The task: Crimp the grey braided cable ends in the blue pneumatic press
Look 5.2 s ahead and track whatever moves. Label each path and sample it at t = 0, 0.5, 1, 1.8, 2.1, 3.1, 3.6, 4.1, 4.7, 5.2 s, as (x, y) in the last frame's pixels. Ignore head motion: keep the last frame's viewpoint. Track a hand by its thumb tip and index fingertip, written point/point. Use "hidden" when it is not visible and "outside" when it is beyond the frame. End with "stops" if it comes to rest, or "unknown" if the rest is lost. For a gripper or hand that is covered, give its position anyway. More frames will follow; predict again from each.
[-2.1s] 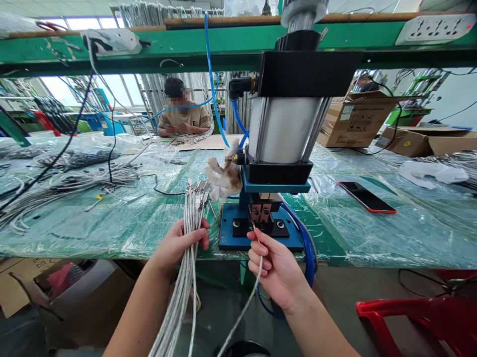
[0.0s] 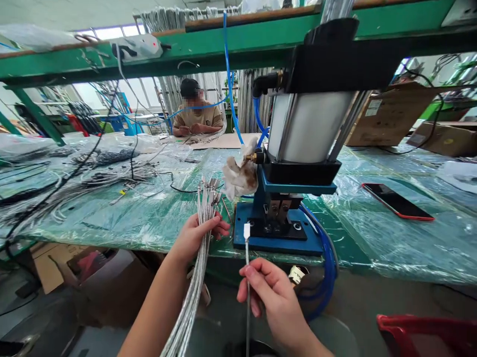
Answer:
grey braided cable: (248, 288) (279, 291) (276, 290) (278, 290) (281, 289) (260, 286) (283, 289) stops
right hand: (246, 264)/(242, 276) (277, 252)/(271, 262) (276, 241)/(270, 247) (277, 241)/(271, 248) (278, 239)/(267, 244) (272, 233)/(271, 238) (275, 237)/(275, 253) (275, 237)/(275, 252) (274, 237)/(274, 252) (266, 269)/(274, 290)

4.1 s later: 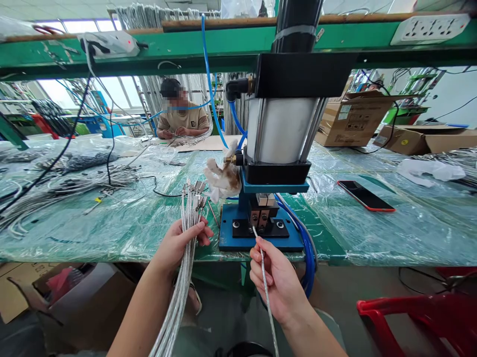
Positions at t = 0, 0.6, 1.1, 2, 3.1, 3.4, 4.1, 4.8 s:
grey braided cable: hidden hidden hidden (223, 290) (254, 289) (254, 289) (254, 287) (242, 288)
right hand: (258, 237)/(258, 252) (257, 237)/(257, 252) (249, 270)/(258, 290) (222, 265)/(221, 276) (256, 238)/(251, 254) (255, 238)/(251, 254) (254, 240)/(250, 256) (255, 240)/(246, 251)

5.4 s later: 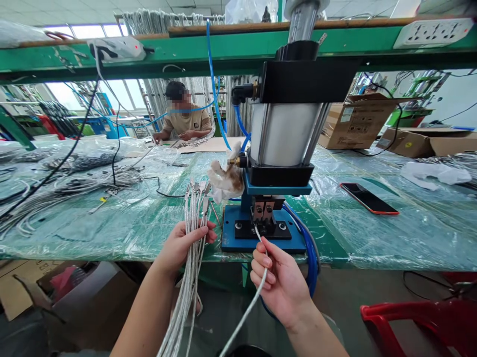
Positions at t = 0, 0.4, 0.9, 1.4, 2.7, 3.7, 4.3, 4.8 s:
grey braided cable: (260, 288) (259, 288) (259, 287) (242, 320) hidden hidden hidden hidden
grey braided cable: hidden hidden hidden hidden (269, 294) (257, 290) (257, 289) (250, 290)
right hand: (262, 238)/(263, 250) (263, 239)/(262, 251) (262, 238)/(260, 252) (238, 323)/(246, 351) (264, 250)/(260, 271) (258, 241)/(255, 258) (256, 242)/(254, 259) (257, 244)/(252, 255)

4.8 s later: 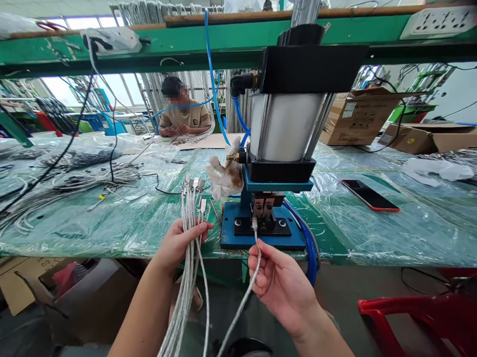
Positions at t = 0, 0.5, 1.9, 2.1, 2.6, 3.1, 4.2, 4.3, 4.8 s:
bundle of grey braided cables: (189, 265) (190, 262) (190, 261) (190, 253) (189, 255) (190, 265) (181, 268) (182, 268) (186, 261)
grey braided cable: (250, 288) (249, 286) (258, 286) (263, 270) (265, 268) hidden hidden hidden hidden
grey braided cable: (206, 283) (211, 280) (207, 278) (203, 268) (201, 269) (202, 280) (234, 270) (234, 271) (250, 272)
left hand: (208, 224)/(212, 228) (207, 224)/(211, 228) (208, 224)/(211, 229) (207, 225)/(210, 231) (206, 223)/(211, 230) (205, 226)/(213, 231) (195, 213)/(200, 213) (201, 217)/(201, 218) (207, 221)/(206, 226)
right hand: (257, 241)/(252, 252) (259, 232)/(259, 236) (260, 235)/(259, 248) (260, 235)/(257, 248) (261, 246)/(256, 261) unknown

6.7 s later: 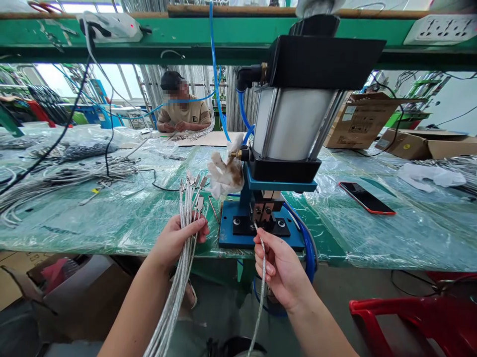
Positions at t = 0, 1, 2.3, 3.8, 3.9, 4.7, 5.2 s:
grey braided cable: (263, 288) (222, 285) (237, 290) hidden hidden hidden hidden
left hand: (205, 221)/(206, 224) (206, 221)/(206, 225) (205, 221)/(206, 224) (206, 225)/(208, 236) stops
right hand: (260, 228)/(255, 241) (257, 229)/(251, 237) (257, 230)/(252, 242) (249, 249)/(241, 263) (259, 249)/(251, 263) (258, 232)/(256, 237) (260, 234)/(256, 244)

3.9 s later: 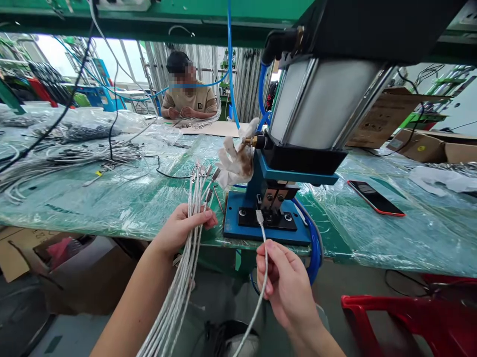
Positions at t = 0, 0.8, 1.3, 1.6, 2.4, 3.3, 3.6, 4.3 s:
grey braided cable: (265, 283) (251, 279) (260, 282) (261, 281) (258, 280) (247, 279) (247, 280) (259, 282)
right hand: (267, 240)/(258, 253) (266, 223)/(263, 228) (268, 226)/(263, 235) (268, 226)/(263, 234) (267, 223)/(260, 233) (266, 224)/(264, 225) (267, 223)/(266, 224) (267, 224)/(266, 232)

